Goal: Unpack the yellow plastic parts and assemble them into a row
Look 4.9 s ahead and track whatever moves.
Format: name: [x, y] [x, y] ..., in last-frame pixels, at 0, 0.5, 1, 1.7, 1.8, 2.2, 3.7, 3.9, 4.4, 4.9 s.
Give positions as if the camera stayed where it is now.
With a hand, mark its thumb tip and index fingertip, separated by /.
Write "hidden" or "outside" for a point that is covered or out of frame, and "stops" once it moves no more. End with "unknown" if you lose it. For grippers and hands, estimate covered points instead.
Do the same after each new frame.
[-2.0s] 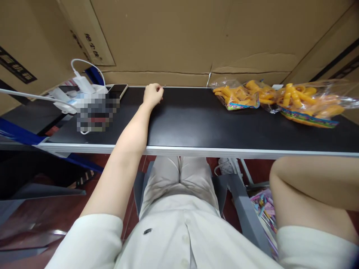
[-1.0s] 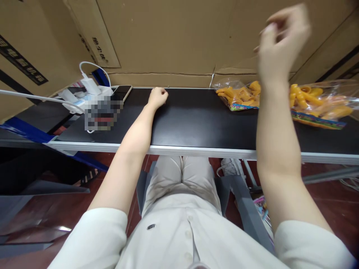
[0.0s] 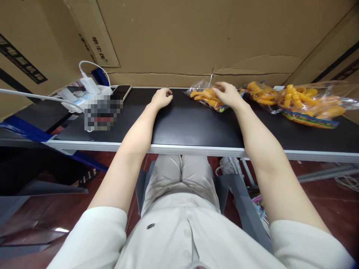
clear plastic bag with colorful header: [208, 96] [207, 98] [202, 94] [199, 92] [197, 91] [195, 88] [201, 41] [193, 42] [199, 32] [200, 89]
bunch of yellow plastic parts: [208, 96] [209, 98] [202, 95] [199, 93] [196, 93] [194, 91] [193, 94] stops
left hand: [170, 97]/[172, 95] [195, 110]/[202, 97] [189, 100]/[192, 100] [183, 93]/[185, 94] [183, 94]/[187, 93] [182, 91]/[185, 91] [177, 39]/[181, 39] [168, 23]/[171, 19] [158, 21]/[177, 19] [184, 78]/[186, 83]
right hand: [214, 91]/[214, 84] [218, 96]/[222, 99] [211, 98]/[216, 100] [212, 90]/[209, 96] [214, 90]/[212, 89] [204, 95]/[208, 83] [221, 79]/[218, 77] [210, 100]/[208, 100] [213, 83]/[210, 85] [208, 76]/[208, 83]

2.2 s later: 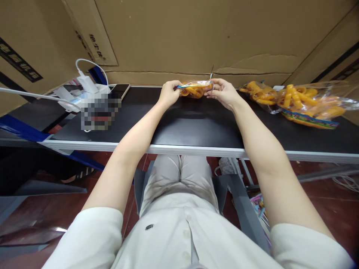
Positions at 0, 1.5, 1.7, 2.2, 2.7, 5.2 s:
clear plastic bag with colorful header: [195, 87] [201, 39] [193, 40] [199, 29] [200, 88] [192, 83]
left hand: [181, 90]/[184, 91] [177, 37]/[180, 37] [167, 21]/[170, 16] [157, 18]/[177, 16] [183, 77]/[185, 82] [174, 74]/[170, 85]
right hand: [204, 94]/[208, 82] [221, 78]/[218, 76] [209, 100]/[208, 100] [213, 83]/[210, 84] [208, 75]/[208, 82] unknown

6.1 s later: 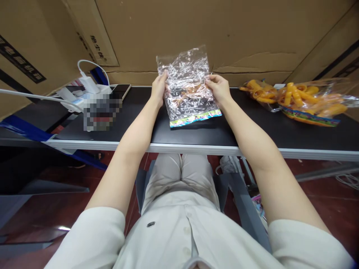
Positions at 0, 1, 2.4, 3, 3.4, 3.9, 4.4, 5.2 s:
clear plastic bag with colorful header: [187, 87] [198, 71] [192, 66] [207, 60] [208, 48] [134, 53] [127, 74] [130, 74]
left hand: [165, 66]/[168, 78] [176, 74]/[172, 86] [170, 71]/[168, 86] [194, 99]/[192, 76] [192, 82]/[206, 70] [141, 85]/[145, 78] [151, 94]/[140, 92] [146, 95]/[147, 92]
right hand: [200, 75]/[205, 81] [219, 65]/[217, 71] [207, 70]/[208, 84] unknown

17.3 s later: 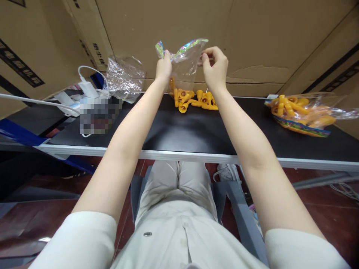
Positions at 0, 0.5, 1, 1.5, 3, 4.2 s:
clear plastic bag with colorful header: [183, 66] [191, 69] [198, 82] [204, 81] [187, 79] [180, 93]
left hand: [165, 49]/[174, 56] [172, 71]/[181, 72] [175, 83]/[177, 89] [183, 95]/[181, 94] [168, 72]/[168, 85] [160, 70]/[162, 86]

